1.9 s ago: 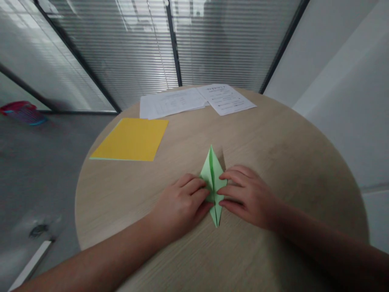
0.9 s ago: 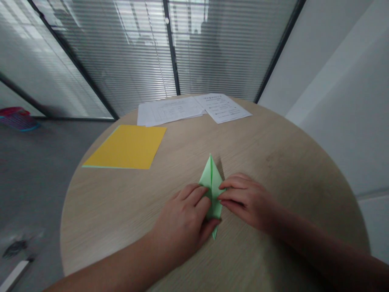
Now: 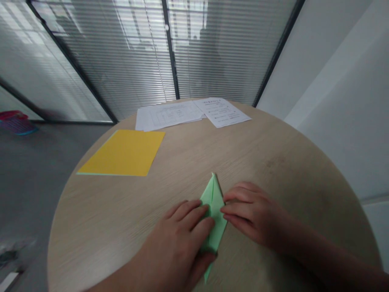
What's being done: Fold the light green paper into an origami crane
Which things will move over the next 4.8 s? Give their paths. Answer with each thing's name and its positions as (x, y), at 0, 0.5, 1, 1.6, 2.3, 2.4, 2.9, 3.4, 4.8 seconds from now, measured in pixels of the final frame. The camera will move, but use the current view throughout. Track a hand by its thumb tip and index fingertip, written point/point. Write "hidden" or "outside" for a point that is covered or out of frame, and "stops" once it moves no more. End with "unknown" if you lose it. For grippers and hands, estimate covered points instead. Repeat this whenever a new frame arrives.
left hand: (211, 249)/(217, 228) (218, 260)/(224, 232) (217, 261)/(223, 231) (219, 261)/(225, 231) (220, 261)/(224, 231) (220, 261)/(224, 231) (221, 264)/(223, 229) (221, 262)/(224, 232) (221, 257)/(225, 236)
right hand: (225, 214)/(220, 212) (224, 190)/(220, 166) (220, 186)/(211, 173) (220, 182)/(217, 181) (219, 182)/(214, 174) (220, 181)/(216, 176) (220, 178)/(221, 175) (224, 177)/(220, 170) (227, 226)/(219, 225)

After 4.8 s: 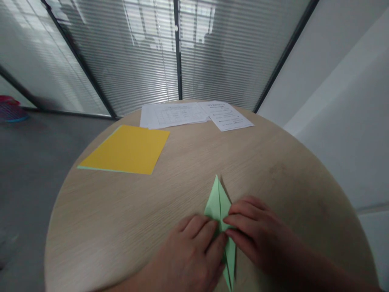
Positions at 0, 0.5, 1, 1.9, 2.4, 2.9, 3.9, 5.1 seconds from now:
light green folded paper: (221, 224) (218, 220) (215, 212) (212, 211) stops
left hand: (226, 260)/(229, 239) (196, 207)/(206, 203) (187, 203)/(194, 207) (170, 208)/(179, 211) (170, 206)/(181, 209) (177, 206)/(185, 210) (170, 194)/(178, 197) (192, 202)/(181, 217)
right hand: (231, 229)/(223, 228) (233, 231)/(218, 226) (227, 222)/(220, 223) (219, 216)/(217, 218) stops

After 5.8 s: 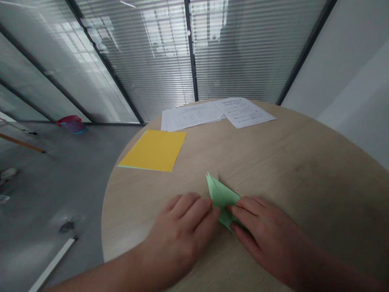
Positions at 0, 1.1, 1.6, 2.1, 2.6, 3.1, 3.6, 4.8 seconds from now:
light green folded paper: (226, 206) (230, 215) (231, 215) (226, 209) (223, 198) (235, 205) (235, 209) (234, 220)
left hand: (213, 215)/(219, 205) (222, 222)/(232, 197) (222, 222)/(234, 192) (226, 184)/(227, 187) (226, 170)/(223, 177) (228, 177)/(227, 178) (232, 177)/(229, 177) (235, 175)/(234, 179)
right hand: (235, 223)/(229, 222) (239, 214)/(231, 206) (241, 205)/(233, 193) (238, 200)/(235, 191) (234, 189)/(225, 181) (233, 183)/(224, 173) (238, 181)/(226, 165) (236, 181)/(231, 159)

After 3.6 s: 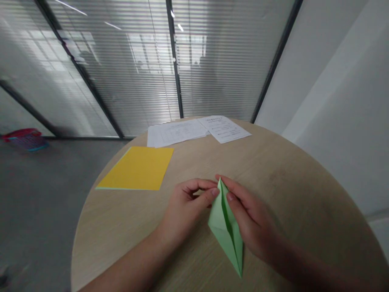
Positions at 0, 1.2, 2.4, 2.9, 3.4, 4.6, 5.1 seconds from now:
light green folded paper: (227, 222) (227, 233) (234, 242) (231, 243) (229, 242) (230, 244) (233, 241)
left hand: (221, 191)/(219, 192) (224, 189)/(223, 193) (214, 184)/(215, 188) (224, 195)/(218, 205) (220, 194)/(219, 203) (214, 188)/(216, 197) (209, 192)/(213, 193)
right hand: (227, 195)/(215, 180) (225, 195)/(219, 174) (227, 201)/(220, 177) (225, 201)/(219, 200) (225, 200)/(219, 198) (224, 202)/(218, 199) (223, 198)/(222, 196)

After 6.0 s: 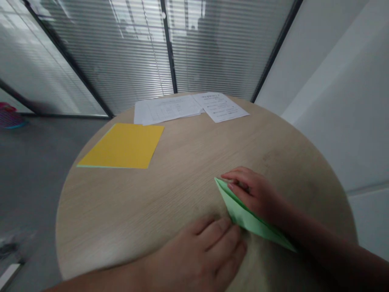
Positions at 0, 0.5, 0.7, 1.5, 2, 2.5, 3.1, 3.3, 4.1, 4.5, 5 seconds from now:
light green folded paper: (246, 215) (225, 199) (216, 194) (213, 192) (214, 191) (215, 193) (215, 192) (215, 192) (216, 193) stops
left hand: (233, 267)/(245, 240) (214, 239)/(220, 210) (205, 203)/(207, 200) (205, 195)/(212, 194) (207, 198)/(216, 192) (214, 203)/(220, 189) (215, 201)/(226, 189) (215, 202)/(225, 190) (217, 211)/(221, 189) (218, 217)/(220, 198) (218, 219)/(221, 198)
right hand: (230, 185)/(221, 179) (239, 187)/(230, 185) (233, 191)/(224, 187) (225, 195)/(218, 189) (224, 194)/(218, 195) (226, 194)/(223, 199) (227, 191)/(226, 191) (228, 190)/(227, 192) (228, 191)/(229, 191) (227, 190)/(224, 188) (220, 184)/(210, 177)

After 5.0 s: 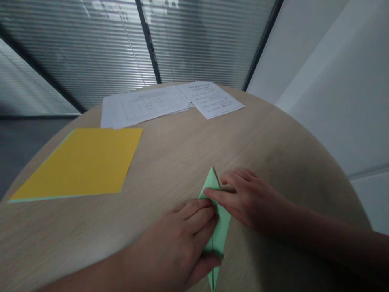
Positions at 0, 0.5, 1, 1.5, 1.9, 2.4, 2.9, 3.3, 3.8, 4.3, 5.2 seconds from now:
light green folded paper: (216, 220) (216, 215) (216, 215) (217, 215) (216, 216) (206, 221) (208, 215) (206, 233) (205, 236) (202, 239) (206, 247)
left hand: (221, 259)/(222, 224) (224, 259)/(222, 222) (224, 254)/(222, 222) (224, 259)/(223, 225) (215, 238)/(219, 211) (193, 180)/(198, 181) (198, 187)/(201, 187) (196, 187)/(197, 189) (196, 184)/(190, 168) (196, 181)/(194, 190) (194, 179)/(195, 188)
right hand: (219, 202)/(206, 194) (217, 192)/(206, 182) (216, 189)/(211, 176) (217, 188)/(215, 170) (223, 182)/(218, 177) (205, 189)/(205, 189) (195, 187)/(201, 183) (200, 192)/(208, 193) (202, 188)/(209, 195) (199, 189)/(202, 188) (198, 198)/(206, 210)

